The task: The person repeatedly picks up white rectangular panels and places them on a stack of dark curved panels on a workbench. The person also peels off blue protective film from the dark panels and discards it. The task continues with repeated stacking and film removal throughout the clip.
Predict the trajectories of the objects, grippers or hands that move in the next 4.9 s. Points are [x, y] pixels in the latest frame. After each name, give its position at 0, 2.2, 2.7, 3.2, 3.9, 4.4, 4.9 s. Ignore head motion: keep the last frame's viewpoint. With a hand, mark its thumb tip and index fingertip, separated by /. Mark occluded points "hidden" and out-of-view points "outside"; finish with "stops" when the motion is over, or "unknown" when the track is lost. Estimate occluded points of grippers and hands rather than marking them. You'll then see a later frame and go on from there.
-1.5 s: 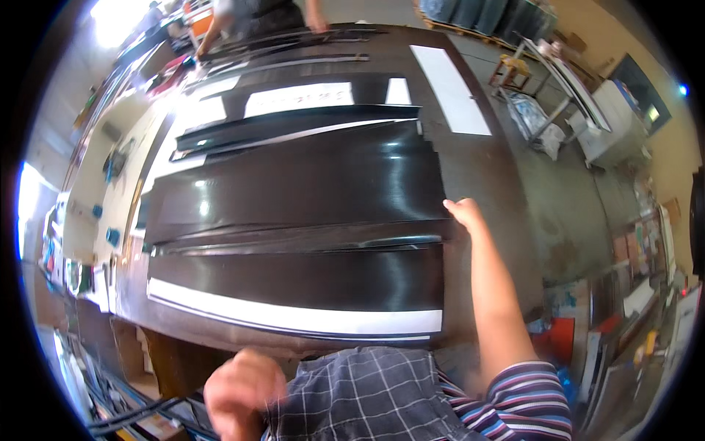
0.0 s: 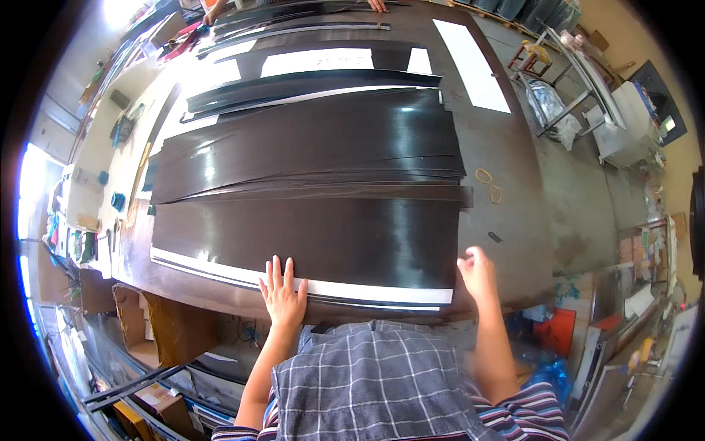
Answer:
wide dark glossy panel: [303, 241] [254, 228] stops
narrow white strip with dark back: [308, 192] [213, 254] [183, 262] [182, 264] [189, 258] [214, 258] [226, 258]
left hand: [304, 283]/[287, 260] [215, 260]/[202, 249] [210, 264]/[192, 254] [205, 263]/[191, 253] [190, 255]/[182, 251] [191, 253]/[180, 250] [214, 253]/[209, 251]
right hand: [461, 262]/[468, 252] [293, 251]/[298, 245] [266, 257]/[271, 253] [269, 257]/[274, 254] [320, 269]/[338, 266] [335, 267]/[350, 267] [335, 264]/[351, 264]

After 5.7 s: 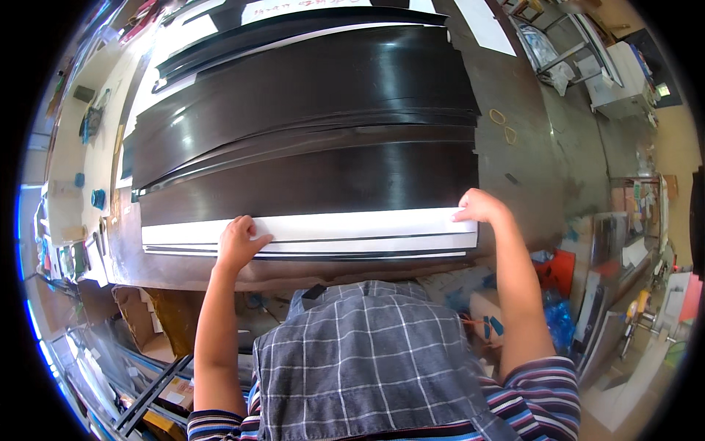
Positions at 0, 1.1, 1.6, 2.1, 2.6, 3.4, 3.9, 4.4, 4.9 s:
narrow white strip with dark back: [308, 226] [319, 224] [326, 227] [318, 229] [314, 228] [314, 227] [317, 227] [319, 231] [311, 234]
left hand: [268, 237]/[249, 236] [384, 230]/[363, 229] [387, 236]/[365, 235] [372, 231]/[352, 234] [334, 228]/[311, 232] [334, 227]/[311, 232] [380, 239]/[397, 224] [384, 242]/[398, 229] [385, 253]/[400, 241]
right hand: [454, 220]/[469, 216] [398, 238]/[406, 205] [432, 249]/[452, 223] [446, 222]/[454, 220] [448, 224]/[459, 229] [448, 224]/[458, 227] [447, 224]/[457, 226] [404, 252]/[422, 213] [471, 156]/[471, 147]

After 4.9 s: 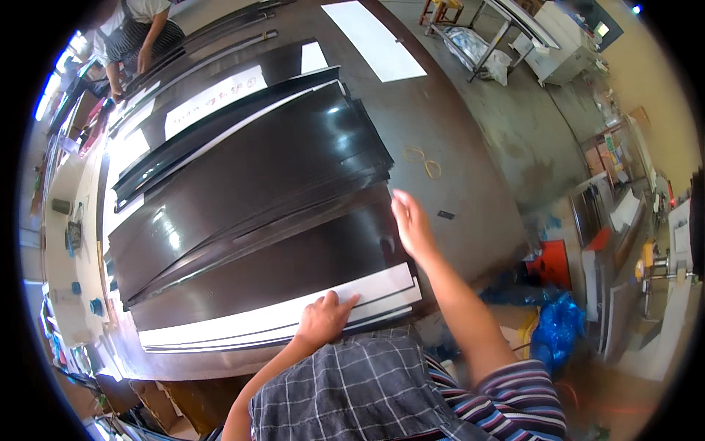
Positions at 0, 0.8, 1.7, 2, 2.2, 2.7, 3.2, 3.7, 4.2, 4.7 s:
narrow white strip with dark back: [278, 312] [244, 325] hidden hidden hidden hidden hidden hidden hidden hidden
wide dark glossy panel: [245, 176] [214, 190] [265, 284] [215, 293] stops
narrow white strip with dark back: [258, 236] [258, 236] [258, 236] [244, 240] [227, 252] [243, 250] [292, 253] [273, 276] [251, 285] [248, 290]
left hand: [345, 314]/[355, 299] [239, 265]/[251, 256] [254, 318]/[228, 305] [274, 314]/[248, 299] [259, 301]/[241, 292] [228, 263]/[248, 256] [232, 273]/[224, 270] [215, 331]/[198, 325] [212, 327]/[188, 321] [199, 330]/[181, 326]
right hand: [393, 203]/[394, 194] [387, 139]/[387, 124] [380, 211]/[386, 190] [375, 197]/[376, 188] [389, 217]/[380, 211] [478, 244]/[476, 243] [417, 261]/[418, 234] [289, 292]/[292, 283] [250, 302]/[254, 296] [247, 306]/[250, 304]

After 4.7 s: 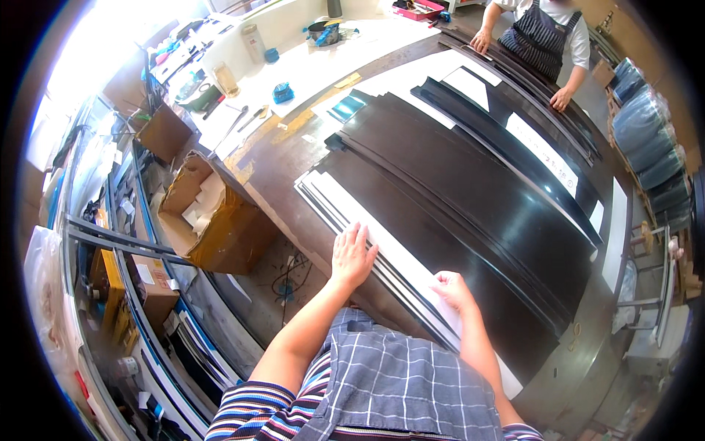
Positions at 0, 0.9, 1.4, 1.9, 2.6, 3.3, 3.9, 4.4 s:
narrow white strip with dark back: [405, 262] [403, 261] [401, 268] [403, 271] [413, 280] stops
left hand: [375, 248]/[364, 225] [342, 210]/[331, 200] [345, 211]/[329, 198] [343, 212]/[327, 196] [405, 280]/[398, 273] [386, 268]/[384, 265] [437, 318]/[425, 306] [430, 315]/[418, 301]
right hand: [428, 285]/[430, 286] [434, 294]/[438, 294] [457, 316]/[464, 321] [455, 317]/[462, 320] [451, 319]/[458, 321] [480, 351]/[486, 354] stops

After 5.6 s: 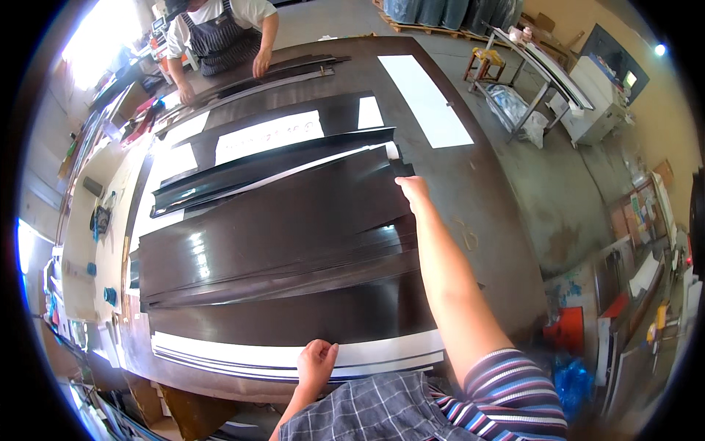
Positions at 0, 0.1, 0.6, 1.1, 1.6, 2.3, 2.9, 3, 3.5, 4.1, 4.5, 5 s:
wide dark glossy panel: [278, 224] [278, 221] [279, 288] [295, 321] [253, 306] stops
narrow white strip with dark back: [282, 286] [282, 286] [282, 286] [282, 286] [246, 294] [261, 328] [260, 320] [264, 324] [259, 340] [232, 357] [208, 359] [205, 354]
left hand: [335, 347]/[328, 352] [336, 343]/[329, 348] [208, 302]/[218, 289] [228, 362]/[205, 358] [296, 348]/[300, 340] unknown
right hand: [391, 179]/[395, 184] [388, 178]/[394, 182] [475, 260]/[477, 255] [435, 289]/[447, 274] [393, 254]/[396, 251] [443, 304]/[439, 300] [463, 302]/[461, 299] [468, 307]/[468, 304] [453, 305]/[455, 292] [313, 328]/[318, 322] [301, 332]/[307, 327] [297, 329]/[303, 326]

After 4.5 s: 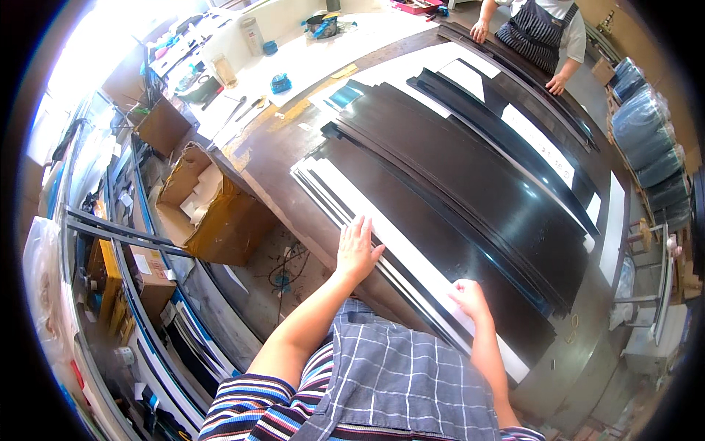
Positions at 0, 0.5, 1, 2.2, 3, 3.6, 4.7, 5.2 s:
narrow white strip with dark back: [405, 252] [405, 246] [403, 247] [398, 260] [403, 263] [399, 272] stops
left hand: [381, 246]/[368, 217] [377, 237]/[362, 211] [368, 230]/[354, 207] [342, 197]/[328, 188] [394, 245]/[392, 242] [387, 252]/[377, 240] [464, 324]/[454, 310] [461, 325]/[453, 312]
right hand: [447, 292]/[452, 293] [449, 288]/[453, 290] [449, 288]/[453, 291] [472, 319]/[478, 324] [467, 312]/[475, 317] [501, 351]/[507, 356] [491, 343]/[499, 347] [471, 356]/[501, 350]

